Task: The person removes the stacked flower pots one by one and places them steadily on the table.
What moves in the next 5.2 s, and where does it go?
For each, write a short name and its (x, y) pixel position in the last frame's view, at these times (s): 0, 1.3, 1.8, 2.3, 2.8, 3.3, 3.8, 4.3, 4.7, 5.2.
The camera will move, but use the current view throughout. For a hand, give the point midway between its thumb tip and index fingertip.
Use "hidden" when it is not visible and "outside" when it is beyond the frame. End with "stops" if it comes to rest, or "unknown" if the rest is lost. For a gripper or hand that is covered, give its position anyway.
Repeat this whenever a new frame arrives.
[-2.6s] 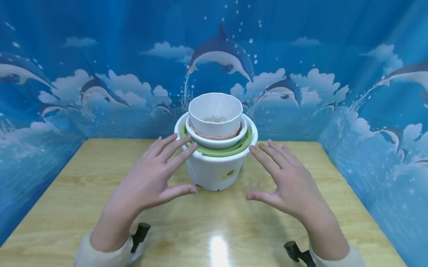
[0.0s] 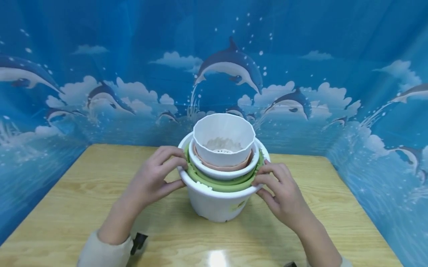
small white faceted flower pot: (224, 142) (222, 153) (223, 158) (222, 160) (220, 161) (216, 162) (216, 162) (220, 161) stops
peach faceted flower pot: (223, 168) (221, 184) (222, 191) (221, 193) (219, 195) (218, 172) stops
medium white round-rimmed flower pot: (223, 174) (222, 190) (222, 197) (222, 200) (219, 202) stops
large white flower pot with nested green pots: (221, 194) (219, 210) (220, 217) (220, 219) (217, 221) stops
left hand: (187, 177) (191, 200) (190, 206) (189, 209) (183, 207) (179, 206) stops
right hand: (253, 187) (248, 206) (250, 211) (250, 214) (245, 217) (236, 225) (233, 184) (236, 183) stops

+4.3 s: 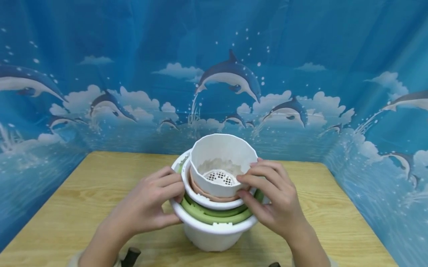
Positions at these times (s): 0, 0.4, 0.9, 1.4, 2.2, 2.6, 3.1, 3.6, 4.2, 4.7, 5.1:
small white faceted flower pot: (223, 165) (225, 165) (224, 164) (234, 156) (264, 135) (275, 130) (280, 132) (280, 144) (287, 156) (293, 163) (297, 166)
right hand: (238, 186) (242, 185) (241, 187) (257, 185) (287, 172) (294, 161) (295, 155) (288, 157) (291, 161) (296, 165) (299, 167)

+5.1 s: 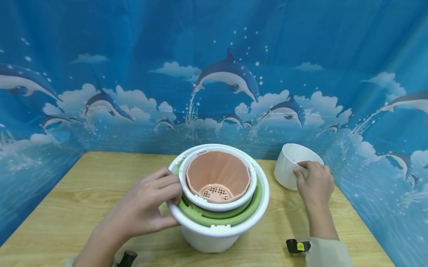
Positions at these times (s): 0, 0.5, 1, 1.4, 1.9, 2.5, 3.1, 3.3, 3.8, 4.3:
small white faceted flower pot: (296, 166) (301, 165) (308, 164) stops
right hand: (297, 167) (301, 168) (307, 169) (310, 169) (304, 161) (255, 175) (228, 202) stops

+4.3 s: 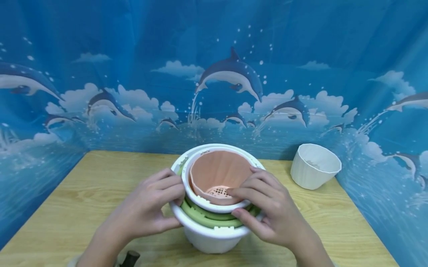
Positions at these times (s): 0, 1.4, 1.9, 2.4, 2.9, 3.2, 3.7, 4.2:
peach faceted flower pot: (221, 177) (226, 170) (229, 168) (234, 165) (242, 160) (248, 154) (257, 147) (273, 138)
right hand: (230, 204) (241, 197) (247, 195) (257, 193) (270, 191) (275, 188) (288, 185) (300, 177)

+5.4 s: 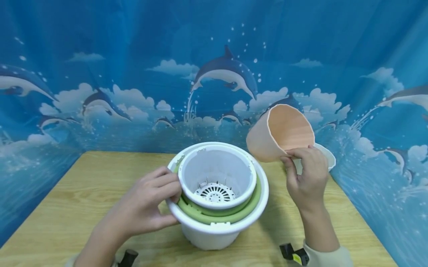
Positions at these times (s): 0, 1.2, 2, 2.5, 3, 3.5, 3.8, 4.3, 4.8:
peach faceted flower pot: (280, 135) (269, 153) (270, 160) (272, 157) stops
right hand: (286, 155) (268, 164) (269, 168) (272, 167) (273, 166) (271, 166) (268, 162) (254, 172) (235, 198)

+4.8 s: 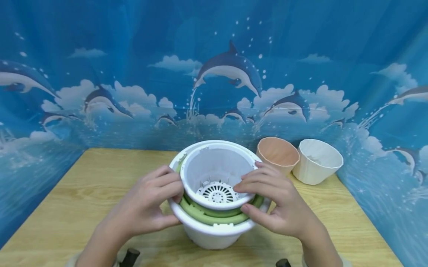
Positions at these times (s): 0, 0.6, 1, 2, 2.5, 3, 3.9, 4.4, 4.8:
medium white round-rimmed flower pot: (220, 177) (219, 177) (219, 177) (220, 174) (220, 172) (221, 170) (232, 163) (241, 155) (254, 142)
right hand: (238, 199) (233, 201) (232, 199) (233, 198) (237, 194) (239, 193) (255, 193) (266, 189) (281, 179)

